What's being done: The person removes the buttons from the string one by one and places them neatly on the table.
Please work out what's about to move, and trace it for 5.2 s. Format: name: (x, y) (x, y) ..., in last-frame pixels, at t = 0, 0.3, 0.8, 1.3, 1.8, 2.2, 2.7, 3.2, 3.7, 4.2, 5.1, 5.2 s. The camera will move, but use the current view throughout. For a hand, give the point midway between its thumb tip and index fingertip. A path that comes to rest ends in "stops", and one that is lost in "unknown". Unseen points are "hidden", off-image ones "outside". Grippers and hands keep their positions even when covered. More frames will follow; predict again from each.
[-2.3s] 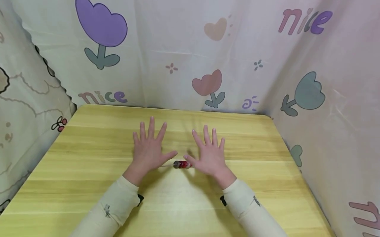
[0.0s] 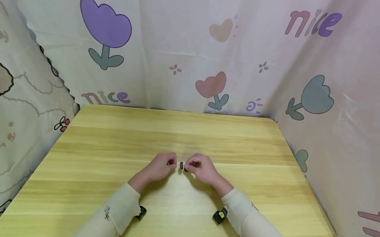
gray-brown button: (181, 165) (183, 164) (184, 164) (183, 165) (181, 165) (177, 164) (171, 161) (166, 160) (158, 157) (152, 154) (156, 164) (156, 165)
left hand: (171, 168) (172, 166) (180, 167) (180, 169) (178, 170) (173, 168) (168, 166) (163, 163) (154, 160) (148, 157) (151, 168) (152, 169)

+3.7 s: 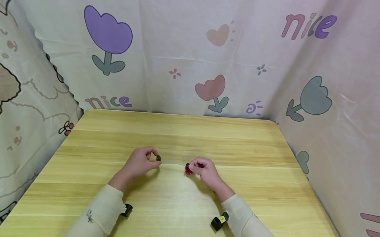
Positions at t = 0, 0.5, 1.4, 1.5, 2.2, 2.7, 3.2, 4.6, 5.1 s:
gray-brown button: (159, 159) (153, 156) (156, 166) (157, 167) (151, 166) hidden hidden hidden hidden
left hand: (155, 162) (149, 160) (152, 170) (152, 171) (147, 171) (162, 168) (174, 167) (173, 164) (174, 161)

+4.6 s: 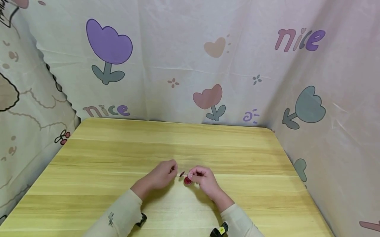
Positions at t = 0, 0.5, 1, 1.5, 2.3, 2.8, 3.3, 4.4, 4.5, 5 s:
dark maroon button: (182, 174) (180, 171) (179, 172) (177, 171) (172, 170) (165, 166) (160, 165) (148, 164) (147, 164) (142, 169)
left hand: (171, 173) (172, 170) (176, 176) (175, 176) (169, 174) (162, 170) (156, 169) (145, 168) (144, 168) (138, 173)

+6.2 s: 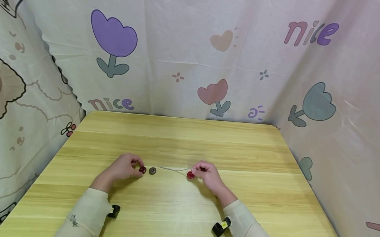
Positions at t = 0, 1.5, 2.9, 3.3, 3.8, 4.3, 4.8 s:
bright red button: (190, 175) (190, 175) (191, 174) (193, 173) (195, 172) stops
thin string with pink and red buttons: (191, 175) (191, 175) (192, 175) (193, 174) (196, 172) stops
left hand: (138, 173) (177, 169) (176, 158) (171, 155) stops

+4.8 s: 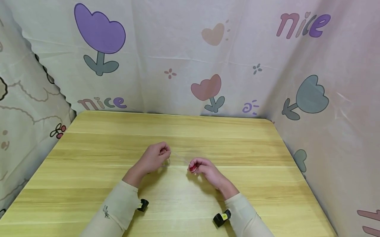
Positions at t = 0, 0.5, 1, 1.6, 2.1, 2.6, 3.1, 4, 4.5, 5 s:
bright red button: (192, 169) (192, 166) (189, 166) (188, 166) (188, 167) (188, 167) (188, 166) (187, 165) (184, 164) (179, 162)
left hand: (165, 154) (167, 153) (167, 152) (170, 153) (179, 165) (180, 168) (180, 165) (184, 170) (180, 168) (176, 166)

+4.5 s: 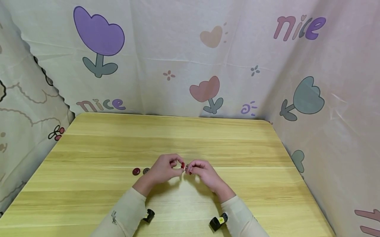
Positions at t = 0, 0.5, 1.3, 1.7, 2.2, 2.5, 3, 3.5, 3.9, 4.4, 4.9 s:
bright red button: (183, 165) (178, 163) (172, 159) (169, 158) (163, 155) (158, 154) (151, 152) (145, 152) (140, 151) (133, 152) (126, 155)
left hand: (180, 170) (175, 167) (169, 163) (165, 162) (159, 159) (154, 157) (147, 156) (141, 155) (135, 155) (128, 155) (121, 158)

